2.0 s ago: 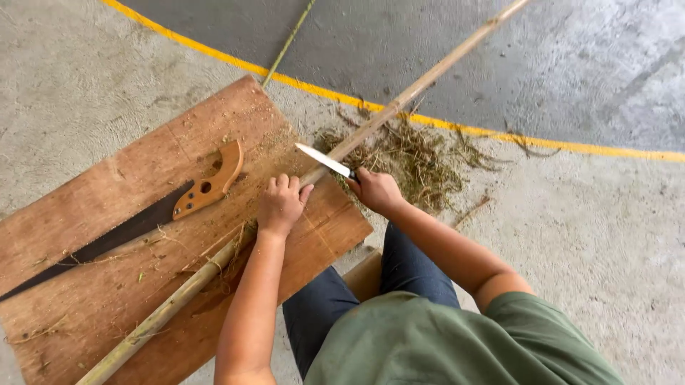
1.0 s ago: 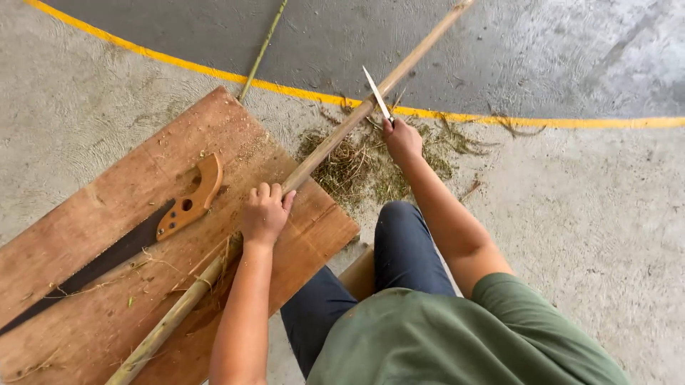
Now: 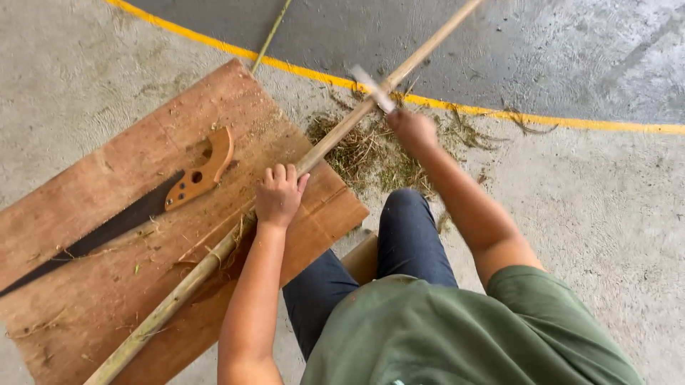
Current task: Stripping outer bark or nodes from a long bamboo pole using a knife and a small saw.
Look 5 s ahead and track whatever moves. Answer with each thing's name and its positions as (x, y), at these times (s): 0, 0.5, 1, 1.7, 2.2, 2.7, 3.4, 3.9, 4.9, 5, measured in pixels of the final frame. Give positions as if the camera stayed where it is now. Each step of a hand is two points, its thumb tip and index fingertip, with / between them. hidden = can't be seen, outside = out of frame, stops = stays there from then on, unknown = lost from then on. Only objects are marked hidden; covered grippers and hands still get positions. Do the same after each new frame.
yellow-handled knife: (385, 104) (382, 100) (338, 160) (345, 156) (371, 122) (357, 124) (388, 94) (355, 125) (375, 107) (370, 107)
left hand: (307, 178)/(288, 178) (307, 177)/(289, 175) (308, 182)/(288, 179) (307, 178)/(288, 178) (307, 179)/(288, 182) (307, 179)/(288, 182) (308, 177)/(286, 171) (298, 168)/(285, 157) (303, 173)/(286, 172) (302, 173)/(285, 172)
right hand: (390, 123)/(397, 129) (386, 110)/(394, 121) (345, 170)/(360, 173) (364, 157)/(370, 165) (378, 135)/(379, 148) (360, 134)/(371, 145) (383, 110)/(385, 122) (359, 139)/(364, 146) (376, 121)/(385, 130) (370, 120)/(381, 130)

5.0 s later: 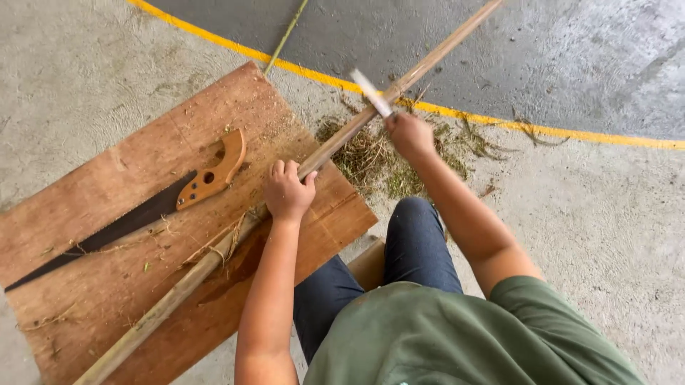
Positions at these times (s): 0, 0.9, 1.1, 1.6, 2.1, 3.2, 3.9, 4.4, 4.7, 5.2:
yellow-handled knife: (383, 109) (351, 151) (387, 105) (352, 153) (423, 88) (379, 112) (349, 134) (384, 103) (383, 101) (353, 127)
right hand: (383, 121)/(393, 132) (370, 147)/(374, 151) (390, 115)/(398, 127) (363, 153)/(372, 156) (411, 120)/(412, 122) (387, 126)/(385, 133) (358, 145)/(370, 148) (384, 116)/(393, 127) (379, 122)/(385, 135) (361, 142)/(370, 146)

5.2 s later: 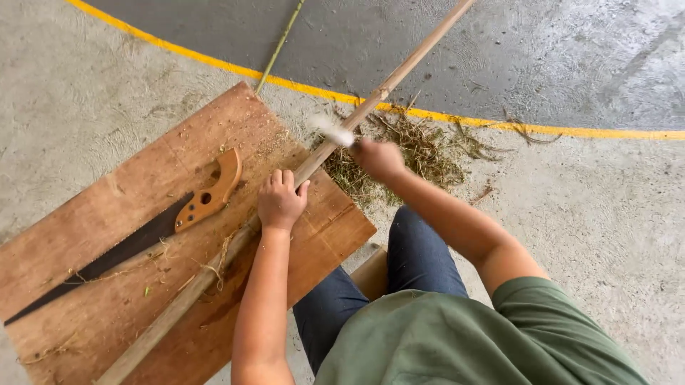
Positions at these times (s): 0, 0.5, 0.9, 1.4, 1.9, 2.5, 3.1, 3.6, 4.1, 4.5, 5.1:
long bamboo pole: (301, 174) (251, 227) (270, 205) (291, 212) (291, 197) (287, 198) (251, 225) (237, 231) (261, 224) (246, 238) (266, 250)
yellow-handled knife: (345, 138) (385, 118) (379, 146) (395, 115) (381, 139) (427, 96) (362, 113) (354, 143) (371, 154) (296, 143) (205, 249)
wooden-handled hand saw: (159, 227) (159, 227) (159, 227) (159, 227) (159, 227) (159, 227) (159, 227) (159, 227) (159, 227) (159, 227) (159, 243)
left hand: (306, 180)/(289, 180) (240, 256)/(222, 244) (229, 237)/(202, 219) (339, 176)/(326, 162) (256, 250)/(248, 233) (195, 304)/(188, 286) (145, 345)/(140, 326) (297, 195)/(283, 172) (300, 193)/(295, 180) (314, 191)/(306, 177) (309, 222)/(302, 208)
right hand: (354, 152)/(363, 156) (393, 121)/(405, 132) (372, 154)/(386, 165) (394, 132)/(398, 146) (365, 157)/(378, 163) (410, 126)/(413, 126) (371, 120)/(390, 127) (352, 152)/(368, 163) (377, 155)/(385, 161) (307, 151)/(302, 148) (249, 174)/(246, 165)

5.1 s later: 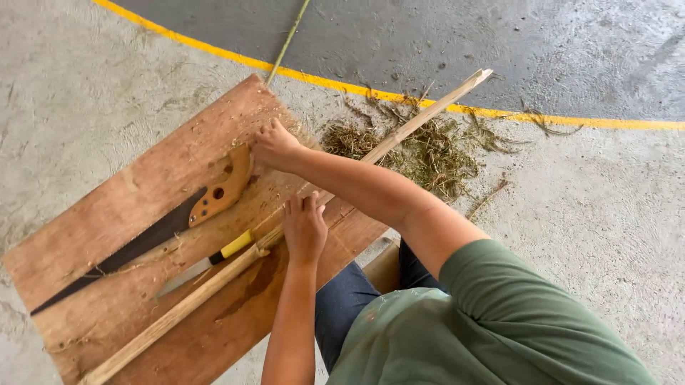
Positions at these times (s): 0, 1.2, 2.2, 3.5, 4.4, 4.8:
long bamboo pole: (278, 233) (267, 236) (225, 232) (228, 222) stops
wooden-handled hand saw: (174, 222) (167, 163) (348, 111) (340, 130) (341, 135) (343, 136)
left hand: (321, 208)/(316, 194) (323, 206)/(316, 194) (292, 181)/(279, 170) (322, 137)/(319, 134) (319, 149)/(313, 149) (318, 144)/(319, 146)
right hand: (265, 156)/(263, 146) (265, 149)/(255, 146) (395, 171)/(392, 170) (393, 201)/(391, 208) (384, 209)/(393, 215) (387, 211)/(397, 221)

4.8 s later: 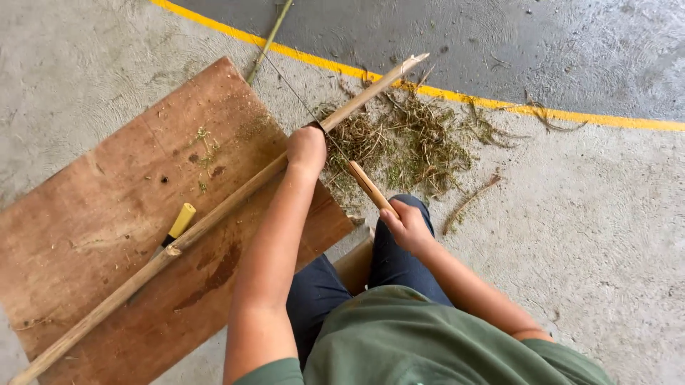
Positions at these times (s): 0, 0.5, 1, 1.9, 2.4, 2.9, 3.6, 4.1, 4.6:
long bamboo pole: (219, 214) (221, 210) (220, 212) (211, 214) (210, 209) (209, 214) (205, 212) (206, 215) (209, 206)
wooden-handled hand saw: (331, 139) (331, 136) (322, 132) (302, 138) (304, 136) (305, 136) (305, 134) (328, 155) (318, 143)
left hand: (313, 136)/(315, 138) (314, 137)/(315, 141) (310, 133)/(313, 135) (291, 148)/(284, 141) (288, 149)/(282, 144) (300, 133)/(295, 138) (289, 128)/(292, 127) (294, 130)/(284, 129) (300, 136)/(288, 131)
right hand: (381, 211)/(392, 220) (381, 211)/(387, 223) (369, 202)/(376, 211) (355, 204)/(362, 211) (357, 202)/(364, 210) (359, 198)/(373, 205) (362, 199)/(374, 205) (383, 220)/(389, 229) (374, 206)/(378, 218)

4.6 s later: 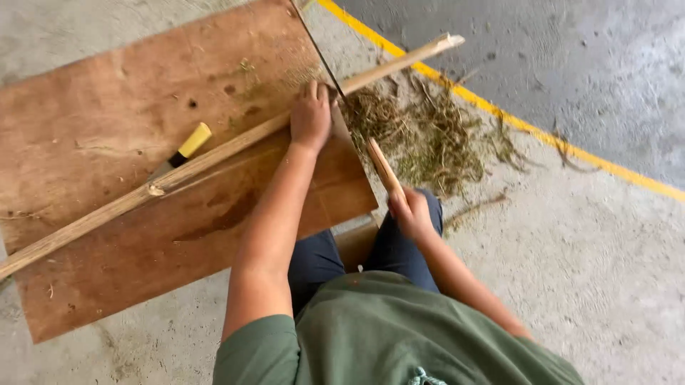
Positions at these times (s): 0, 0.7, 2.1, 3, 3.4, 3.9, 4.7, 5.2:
wooden-handled hand saw: (354, 115) (364, 147) (346, 97) (345, 87) (342, 84) (349, 105) (348, 95) (370, 139)
left hand: (336, 104)/(324, 96) (335, 108)/(325, 98) (335, 96)/(329, 95) (332, 91)/(325, 88) (336, 94)/(328, 93) (332, 96)/(327, 93) (327, 103)/(326, 98) (327, 93)/(326, 88)
right hand: (393, 193)/(392, 206) (400, 223)/(398, 229) (385, 181)/(386, 198) (385, 176)/(384, 189) (380, 164)/(382, 181) (382, 186)/(384, 192) (385, 176)/(382, 194) (401, 213)/(400, 218)

